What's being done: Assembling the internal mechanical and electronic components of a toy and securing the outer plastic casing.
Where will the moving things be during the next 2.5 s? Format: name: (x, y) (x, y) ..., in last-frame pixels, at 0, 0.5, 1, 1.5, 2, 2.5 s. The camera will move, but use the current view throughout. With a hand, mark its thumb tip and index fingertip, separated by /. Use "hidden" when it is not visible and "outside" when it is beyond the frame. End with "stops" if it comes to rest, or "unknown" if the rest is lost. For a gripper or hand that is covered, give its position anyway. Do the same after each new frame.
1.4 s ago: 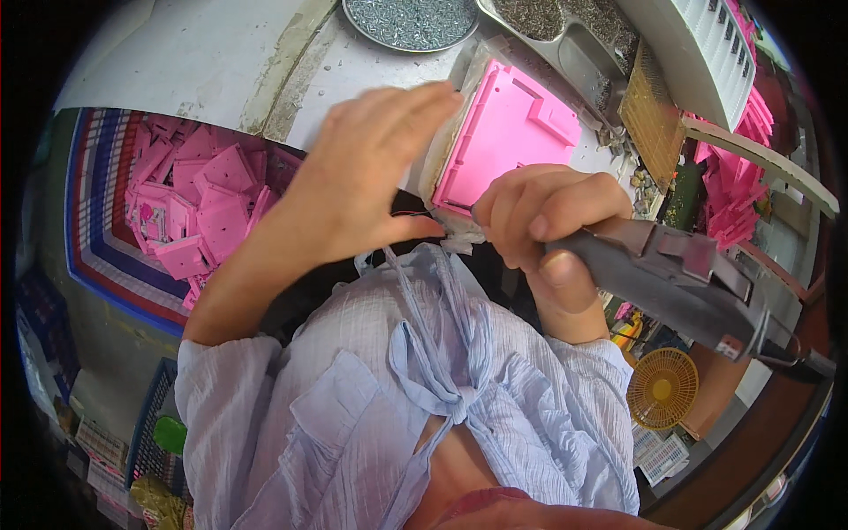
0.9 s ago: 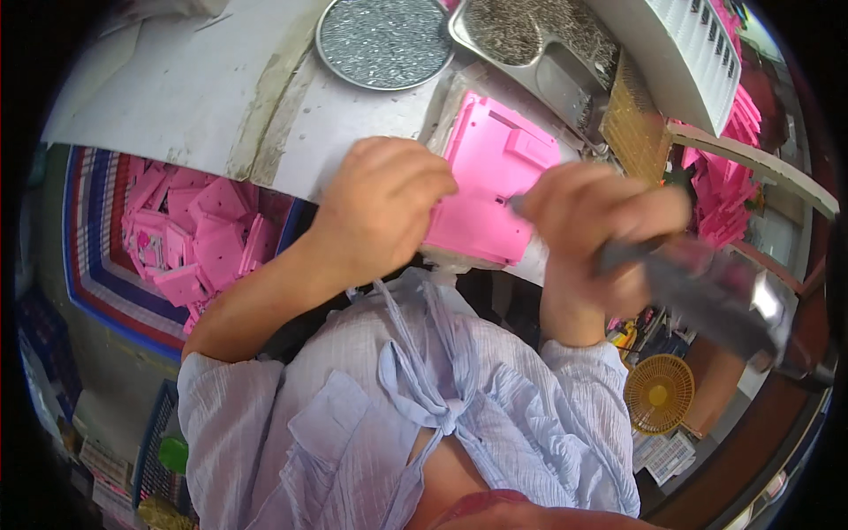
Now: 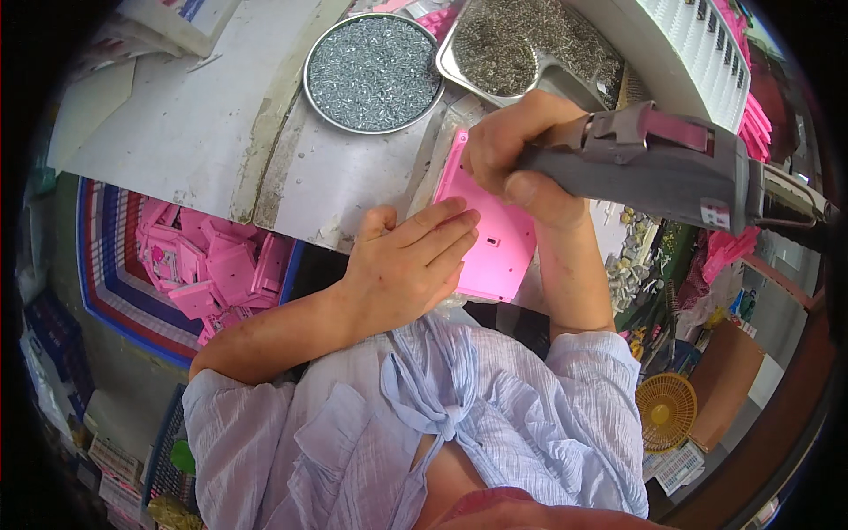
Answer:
gray electric screwdriver: (636, 166) (710, 274) (723, 248) (687, 305) (645, 334) (726, 330)
pink plastic toy casing: (486, 223) (512, 213) (537, 229) (541, 240) (542, 252) (158, 258)
left hand: (452, 262)/(468, 237) (447, 261)/(473, 232) (465, 251)/(489, 224) (480, 257)/(507, 230) (490, 247)/(513, 218) (154, 279)/(150, 275)
right hand: (509, 185)/(500, 154) (691, 287)/(691, 223) (685, 217)/(685, 175) (636, 257)/(639, 224) (595, 312)/(595, 282) (716, 327)/(722, 287)

